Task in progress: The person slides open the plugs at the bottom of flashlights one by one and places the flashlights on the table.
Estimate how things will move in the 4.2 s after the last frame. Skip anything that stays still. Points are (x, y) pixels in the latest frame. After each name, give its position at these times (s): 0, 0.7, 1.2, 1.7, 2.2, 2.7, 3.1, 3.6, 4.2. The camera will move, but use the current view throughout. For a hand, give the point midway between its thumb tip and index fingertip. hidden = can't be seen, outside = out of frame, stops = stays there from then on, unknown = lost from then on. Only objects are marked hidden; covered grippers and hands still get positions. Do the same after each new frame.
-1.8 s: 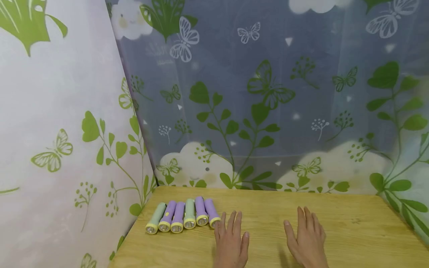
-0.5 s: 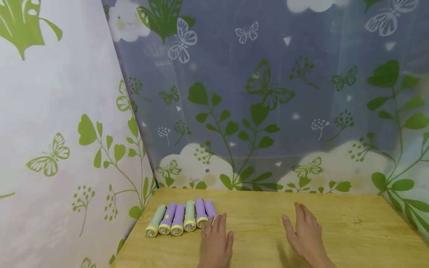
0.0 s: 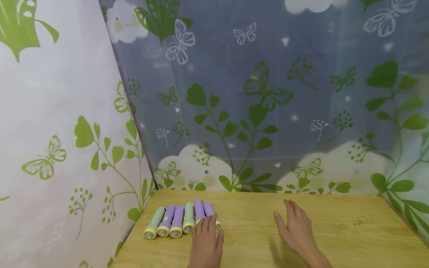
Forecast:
left hand: (218, 218) (206, 221) (196, 223) (183, 228) (178, 227) (176, 228) (177, 228) (178, 228) (181, 225)
right hand: (276, 201) (256, 198) (241, 200) (227, 199) (216, 198) (213, 202) (212, 206) (213, 206) (217, 212)

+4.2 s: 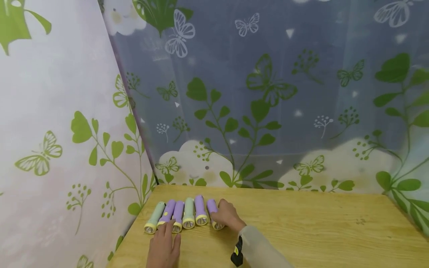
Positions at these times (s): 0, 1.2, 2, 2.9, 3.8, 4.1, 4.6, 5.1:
purple flashlight with yellow rim: (214, 213) (222, 210) (221, 202) (228, 202) (234, 206) (236, 206) (239, 208) (241, 210)
left hand: (180, 222) (197, 212) (213, 198) (218, 187) (225, 188) (227, 188) (230, 189) (231, 191)
right hand: (217, 209) (224, 205) (224, 197) (231, 198) (236, 201) (238, 200) (239, 202) (241, 204)

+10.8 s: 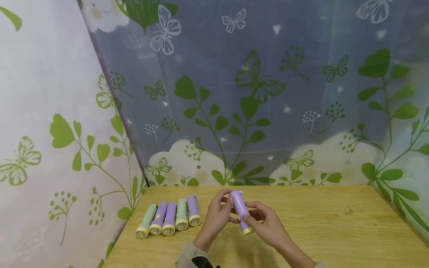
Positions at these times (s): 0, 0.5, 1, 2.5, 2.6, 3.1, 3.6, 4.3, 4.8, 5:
purple flashlight with yellow rim: (241, 211) (242, 211) (243, 212) (244, 215) (244, 214) (247, 212) (252, 212) (261, 221) (266, 228) (268, 231)
left hand: (233, 191) (234, 191) (235, 190) (239, 192) (240, 193) (242, 191) (245, 193) (255, 201) (261, 208) (263, 211)
right hand: (241, 206) (242, 206) (243, 206) (244, 206) (244, 206) (245, 204) (250, 208) (260, 219) (264, 225) (265, 226)

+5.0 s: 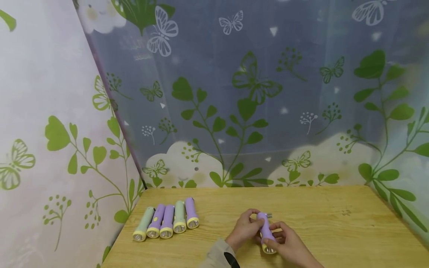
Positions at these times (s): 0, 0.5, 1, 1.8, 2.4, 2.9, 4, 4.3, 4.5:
purple flashlight with yellow rim: (266, 232) (269, 234) (271, 236) (270, 238) (270, 236) (273, 234) (284, 233) (283, 232) (276, 233)
left hand: (261, 213) (263, 215) (263, 216) (263, 217) (264, 215) (266, 215) (278, 214) (275, 213) (269, 210)
right hand: (264, 228) (264, 231) (264, 231) (264, 232) (267, 232) (270, 231) (280, 227) (280, 227) (282, 220)

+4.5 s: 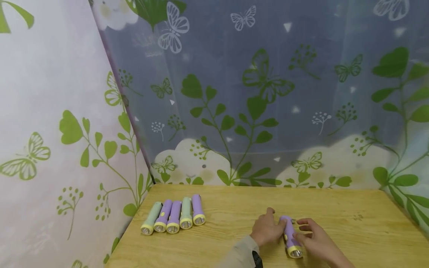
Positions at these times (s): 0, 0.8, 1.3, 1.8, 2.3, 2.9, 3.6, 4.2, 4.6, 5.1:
left hand: (277, 211) (233, 189) (215, 187) (201, 190) (191, 195) (179, 200) (172, 204) (171, 205) (171, 205) (176, 202)
right hand: (290, 222) (273, 212) (259, 215) (236, 213) (222, 205) (208, 202) (201, 203) (198, 205) (199, 206) (204, 204)

